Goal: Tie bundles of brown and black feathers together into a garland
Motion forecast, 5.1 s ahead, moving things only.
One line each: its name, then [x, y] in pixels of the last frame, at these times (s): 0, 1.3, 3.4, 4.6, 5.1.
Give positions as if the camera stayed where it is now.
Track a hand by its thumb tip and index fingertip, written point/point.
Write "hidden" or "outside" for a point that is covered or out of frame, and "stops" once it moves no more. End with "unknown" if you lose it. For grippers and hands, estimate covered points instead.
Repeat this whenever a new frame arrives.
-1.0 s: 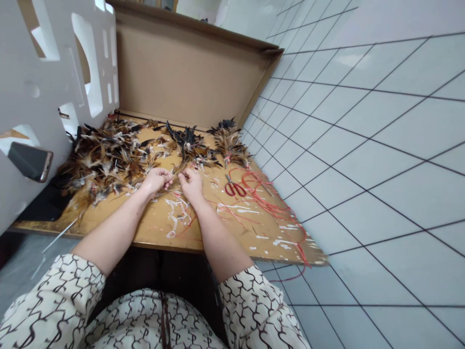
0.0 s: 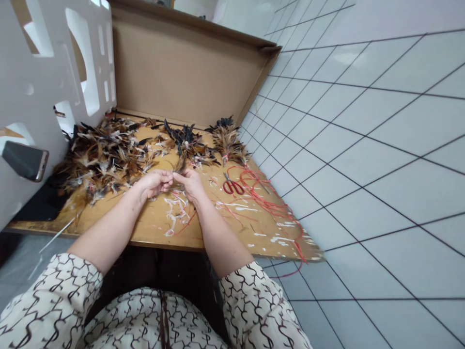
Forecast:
small brown and black feather bundle: [179, 163] [186, 164] [169, 163] [177, 162] [179, 166]
left hand: [175, 180]/[172, 180] [181, 177]/[178, 177] [168, 170]/[165, 171] [173, 169]/[170, 170] [173, 173]/[171, 175]

